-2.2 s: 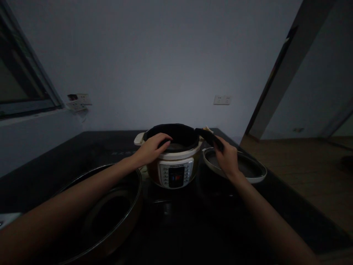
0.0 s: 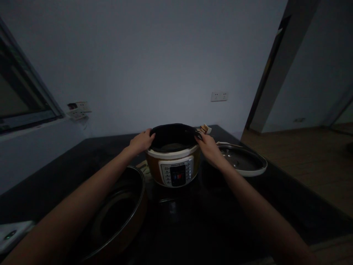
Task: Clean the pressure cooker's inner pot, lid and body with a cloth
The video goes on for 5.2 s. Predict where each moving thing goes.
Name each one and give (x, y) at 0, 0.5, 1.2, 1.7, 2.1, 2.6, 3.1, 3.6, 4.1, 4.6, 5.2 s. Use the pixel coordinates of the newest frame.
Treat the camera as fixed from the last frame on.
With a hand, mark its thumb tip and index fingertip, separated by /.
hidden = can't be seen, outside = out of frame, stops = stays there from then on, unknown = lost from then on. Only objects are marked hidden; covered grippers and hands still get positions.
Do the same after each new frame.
dark cleaning cloth: (199, 137) (184, 164) (198, 160) (171, 162) (155, 158) (155, 175) (160, 161) (160, 184) (177, 164) (174, 186) (194, 177)
right hand: (195, 137)/(191, 134) (193, 178)/(183, 166) (199, 170)/(198, 154) (172, 174)/(158, 168) (151, 173)/(144, 165) (156, 189)/(150, 181) (160, 177)/(150, 168) (163, 199)/(157, 192) (183, 176)/(168, 174) (182, 197)/(170, 194) (204, 186)/(189, 188)

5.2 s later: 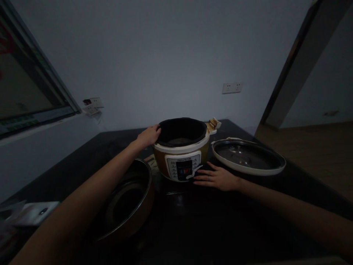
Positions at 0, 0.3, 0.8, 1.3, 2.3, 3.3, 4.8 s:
gold and white pressure cooker body: (181, 149) (181, 148) (180, 150) (178, 151) (175, 151) (174, 153) (178, 149)
dark cleaning cloth: (201, 172) (194, 158) (199, 156) (204, 172) (182, 174) (187, 162) (181, 162)
left hand: (161, 128)/(161, 127) (161, 128)/(161, 127) (177, 130)/(180, 128) (200, 141)/(197, 140) (185, 145)/(184, 143) (194, 141)/(186, 143) (181, 144)/(175, 147)
right hand: (211, 182)/(195, 183) (195, 171)/(185, 164) (190, 167)/(191, 154) (192, 174)/(203, 164) (175, 180)/(186, 166) (179, 165)/(194, 155) (172, 171)/(177, 155)

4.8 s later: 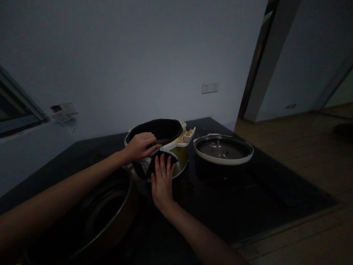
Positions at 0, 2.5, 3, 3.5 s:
dark cleaning cloth: (162, 162) (189, 135) (188, 130) (189, 131)
left hand: (159, 145)/(155, 148) (148, 150)/(147, 153) stops
right hand: (154, 172)/(156, 156) (186, 145)/(189, 134) (191, 128)/(187, 124) (190, 133)/(192, 127)

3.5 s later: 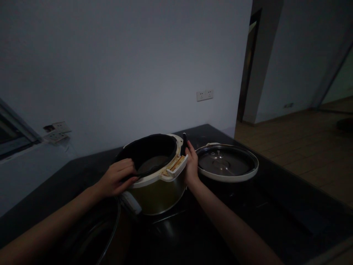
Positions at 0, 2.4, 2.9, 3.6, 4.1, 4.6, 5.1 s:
dark cleaning cloth: (185, 145) hidden hidden hidden (177, 185) (173, 180) (181, 169)
left hand: (136, 176)/(136, 179) (135, 176)/(134, 180) (136, 175)/(135, 180) (136, 175)/(134, 180) (138, 175)/(136, 178) (148, 170)/(146, 173) (165, 162)/(160, 165)
right hand: (186, 148)/(188, 141) (182, 152)/(178, 155) (185, 156)/(179, 155) (186, 163)/(182, 157) (166, 200)/(176, 177) (158, 188)/(177, 162) (168, 174)/(180, 153)

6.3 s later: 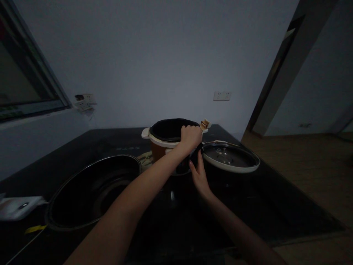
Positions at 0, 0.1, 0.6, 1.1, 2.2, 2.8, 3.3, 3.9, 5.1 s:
dark cleaning cloth: (195, 156) (194, 157) (176, 150) (169, 153) (154, 148) (158, 149) (159, 162) (156, 149) (153, 161)
left hand: (202, 131)/(197, 133) (201, 131)/(196, 133) (186, 160)/(189, 154) (176, 161)/(168, 148) (157, 148)/(149, 143) (167, 152)/(156, 144) (161, 161)/(154, 158) (159, 149)/(149, 144) (154, 162)/(150, 158)
right hand: (190, 162)/(198, 150) (189, 163)/(198, 150) (172, 169)/(169, 154) (185, 167)/(174, 163) (167, 140)/(171, 143) (171, 139)/(174, 143) (171, 139)/(174, 143) (173, 140)/(176, 144) (182, 141)/(182, 145)

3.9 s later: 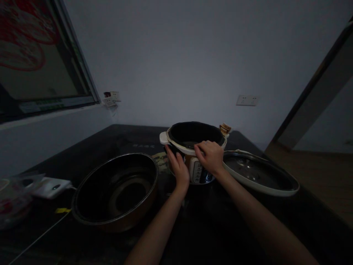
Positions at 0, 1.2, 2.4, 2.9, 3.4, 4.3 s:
gold and white pressure cooker body: (196, 152) (195, 154) (193, 155) (191, 154) (189, 154) (190, 157)
dark cleaning cloth: (174, 152) (168, 164) hidden (172, 162) (163, 158) (158, 144)
left hand: (177, 154)/(167, 146) (170, 166)/(166, 160) unknown
right hand: (194, 146)/(196, 150) (204, 148)/(203, 152) (207, 148)/(209, 155) (208, 146)/(209, 153) (187, 149)/(193, 154) (205, 150)/(209, 159)

